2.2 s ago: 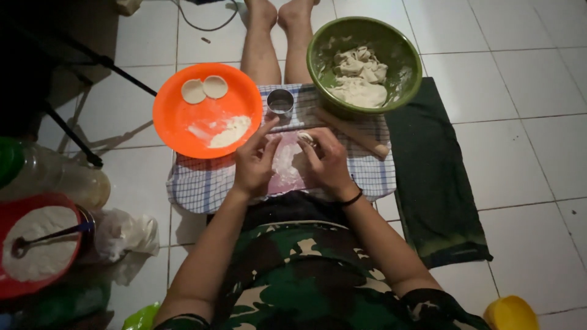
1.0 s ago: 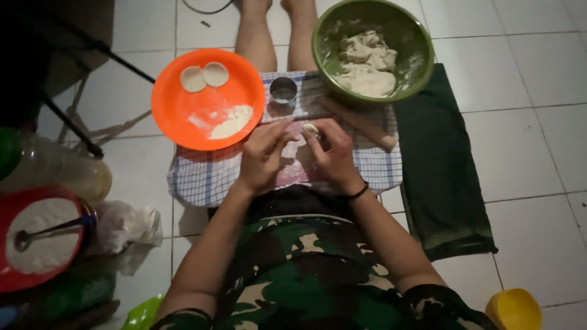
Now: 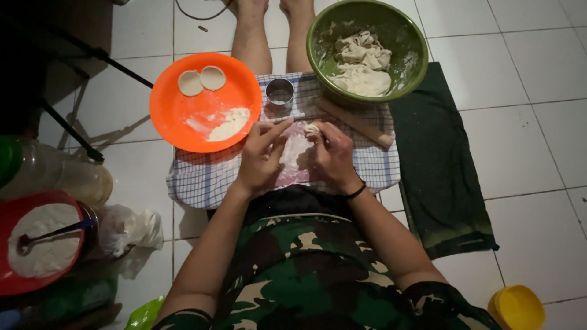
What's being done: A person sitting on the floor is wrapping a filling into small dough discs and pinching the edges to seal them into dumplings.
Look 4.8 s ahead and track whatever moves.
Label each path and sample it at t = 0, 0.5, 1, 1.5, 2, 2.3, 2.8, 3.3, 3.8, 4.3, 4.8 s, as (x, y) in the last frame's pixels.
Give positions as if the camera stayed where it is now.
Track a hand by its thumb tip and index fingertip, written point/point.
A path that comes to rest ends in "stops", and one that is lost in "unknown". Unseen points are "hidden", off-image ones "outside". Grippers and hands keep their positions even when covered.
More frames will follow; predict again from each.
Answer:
small white dough piece: (312, 129) (303, 130) (300, 143) (294, 141) (301, 147) (298, 143) (290, 141) (292, 140) (299, 141) stops
left hand: (287, 139)/(291, 120) (289, 135)/(286, 122) (297, 144)/(291, 126) (295, 143)/(292, 135) (295, 150)/(297, 139) (297, 150)/(299, 132) (297, 146)/(294, 136) (295, 146)/(294, 127) (296, 147)/(300, 135) stops
right hand: (308, 131)/(305, 132) (300, 143)/(299, 122) (300, 144)/(300, 140) (299, 146)/(301, 127) (311, 140)/(305, 137) (305, 146)/(294, 139) (291, 158)/(292, 136) (296, 152)/(297, 136) (296, 150)/(295, 136) (298, 148)/(297, 139) (298, 147)/(297, 142)

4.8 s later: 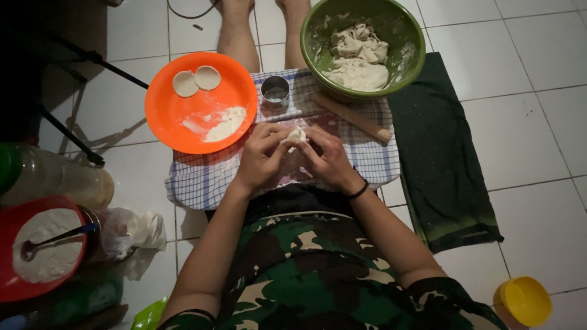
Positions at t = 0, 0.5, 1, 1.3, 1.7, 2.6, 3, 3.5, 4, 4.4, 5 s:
small white dough piece: (296, 136) (295, 140) (286, 138) (290, 147) (301, 139) (292, 142) (295, 145) (294, 135) stops
left hand: (293, 142)/(296, 133) (301, 157)/(297, 128) (292, 146)/(285, 135) (295, 153)/(288, 144) (299, 154)/(291, 128) (291, 142)/(289, 137) (294, 147)/(292, 142) (289, 138)/(287, 131) (294, 146)/(289, 141) (293, 146)/(290, 133) (293, 148)/(289, 138)

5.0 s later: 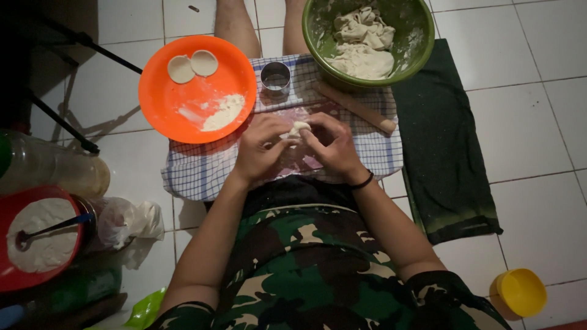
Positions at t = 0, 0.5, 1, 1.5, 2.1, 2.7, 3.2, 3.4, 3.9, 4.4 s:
small white dough piece: (299, 129) (293, 125) (302, 131) (294, 121) (291, 133) (292, 125) (298, 134) (303, 135) (300, 133) (286, 134)
left hand: (296, 139)/(292, 129) (293, 132)/(292, 123) (296, 139)/(297, 130) (290, 128)/(290, 122) (296, 138)/(293, 129) (298, 131)/(290, 127) (301, 138)/(300, 118) (299, 140)/(305, 120) (301, 137)/(305, 117) (290, 128)/(290, 128)
right hand: (299, 132)/(301, 121) (301, 130)/(298, 122) (305, 132)/(305, 124) (296, 136)/(297, 109) (301, 136)/(293, 131) (292, 141)/(295, 116) (293, 138)/(295, 130) (300, 137)/(299, 134) (306, 136)/(299, 122) (290, 151)/(291, 118)

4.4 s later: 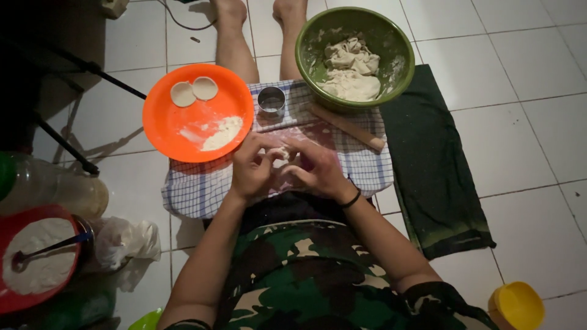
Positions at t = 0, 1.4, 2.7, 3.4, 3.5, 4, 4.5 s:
small white dough piece: (280, 154) (299, 145) (280, 151) (293, 150) (293, 151) (283, 149) (293, 148)
left hand: (283, 148)/(283, 148) (293, 161)/(288, 136) (283, 151)/(279, 151) (293, 162)/(290, 139) (293, 161)/(293, 144) (283, 149)/(283, 145) (287, 157)/(287, 150)
right hand: (283, 170)/(284, 139) (294, 151)/(293, 138) (283, 160)/(295, 123) (291, 151)/(294, 146) (291, 153)/(295, 145) (285, 160)/(285, 145) (295, 154)/(297, 145)

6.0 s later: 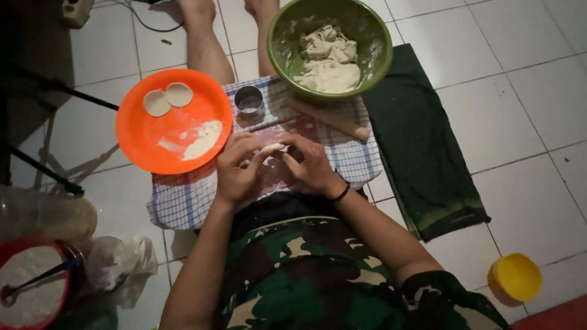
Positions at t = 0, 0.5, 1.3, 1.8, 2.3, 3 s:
left hand: (271, 151)/(268, 146) (275, 150)/(274, 141) (275, 157)/(270, 153) stops
right hand: (283, 156)/(279, 142) (277, 152)/(270, 141) (277, 160)/(274, 148) (282, 158)/(277, 152) (275, 157)/(276, 145) (284, 158)/(282, 155)

